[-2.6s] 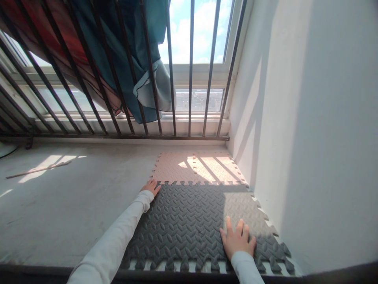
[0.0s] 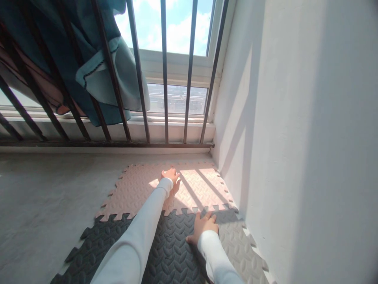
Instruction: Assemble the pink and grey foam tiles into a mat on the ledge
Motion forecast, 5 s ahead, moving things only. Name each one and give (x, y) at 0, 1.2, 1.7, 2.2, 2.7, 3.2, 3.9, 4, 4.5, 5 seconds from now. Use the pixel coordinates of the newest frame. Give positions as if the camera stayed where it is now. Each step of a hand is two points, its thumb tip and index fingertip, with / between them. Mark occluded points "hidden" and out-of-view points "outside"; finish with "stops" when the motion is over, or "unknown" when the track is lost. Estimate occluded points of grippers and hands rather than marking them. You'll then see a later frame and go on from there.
left hand: (178, 175)/(178, 174) (168, 228)/(169, 213) (169, 231)/(170, 211) (157, 227)/(153, 212) (135, 238)/(125, 213) (124, 254)/(127, 213) stops
right hand: (186, 244)/(199, 212) (186, 244)/(199, 211) (188, 244)/(198, 209) (189, 241)/(197, 209) (189, 242)/(197, 211) (188, 245)/(198, 209) (194, 247)/(201, 210) (199, 239)/(206, 212) (207, 235)/(215, 208) (206, 235)/(213, 208)

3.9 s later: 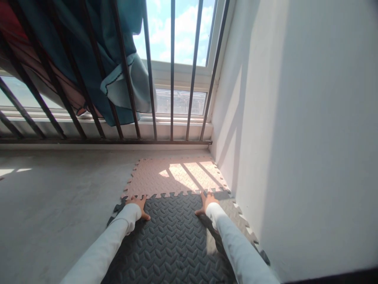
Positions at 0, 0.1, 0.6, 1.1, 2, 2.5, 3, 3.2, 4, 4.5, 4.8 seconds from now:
right hand: (197, 215)/(202, 192) (201, 211)/(206, 193) (207, 208)/(213, 191) (207, 208)/(211, 190) (204, 206)/(203, 191) (200, 199)/(202, 190) unknown

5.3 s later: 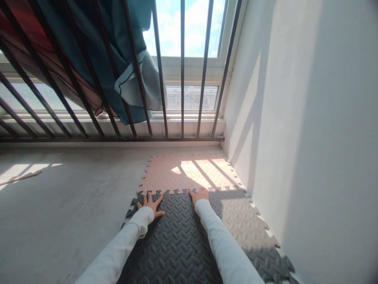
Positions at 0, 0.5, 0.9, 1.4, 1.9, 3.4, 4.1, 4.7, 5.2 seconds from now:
left hand: (164, 216)/(161, 195) (164, 263)/(167, 215) (163, 263)/(167, 214) (163, 264)/(168, 233) outside/(173, 253) outside/(169, 268) outside/(170, 269) outside/(180, 256) outside/(176, 261)
right hand: (192, 199)/(188, 188) (194, 205)/(190, 190) (194, 254)/(200, 226) (208, 269)/(210, 238) (223, 280)/(220, 250) (177, 274)/(182, 241) (210, 278)/(212, 249) outside/(211, 256) outside/(212, 262)

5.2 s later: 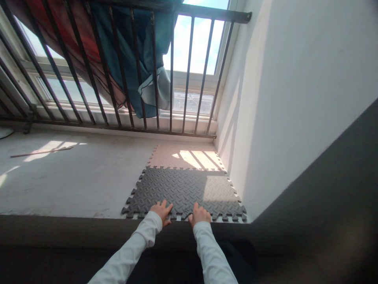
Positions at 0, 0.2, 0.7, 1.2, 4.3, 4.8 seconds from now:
grey foam tile: (161, 189) (161, 190) (160, 191) (160, 192) (156, 172) hidden
left hand: (167, 225)/(172, 205) (163, 229)/(171, 206) (160, 223)/(168, 208) (164, 226)/(168, 208) (159, 178)/(157, 180) unknown

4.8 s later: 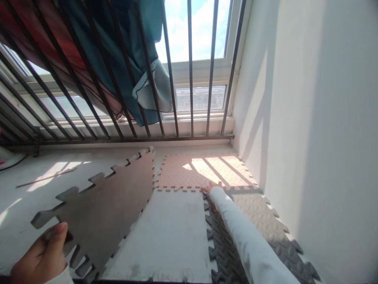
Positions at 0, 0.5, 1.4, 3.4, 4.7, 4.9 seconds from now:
pink foam tile: (180, 171) (180, 171) (180, 171) (147, 141) (101, 220) (101, 220)

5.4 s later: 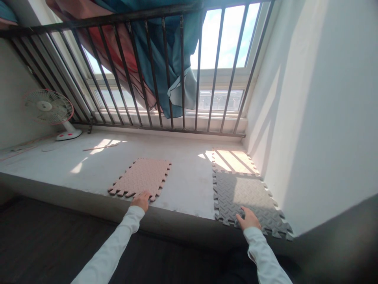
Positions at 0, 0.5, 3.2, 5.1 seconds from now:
pink foam tile: (143, 176) (142, 176) (162, 172) hidden
pink foam tile: (234, 162) (234, 162) (234, 155) (143, 177)
left hand: (146, 199)/(151, 194) (159, 191)/(162, 195) (226, 159)/(224, 158) (124, 185)/(120, 181)
right hand: (239, 213)/(239, 207) (240, 216)/(240, 209) (220, 203)/(225, 196) (235, 213)/(239, 205)

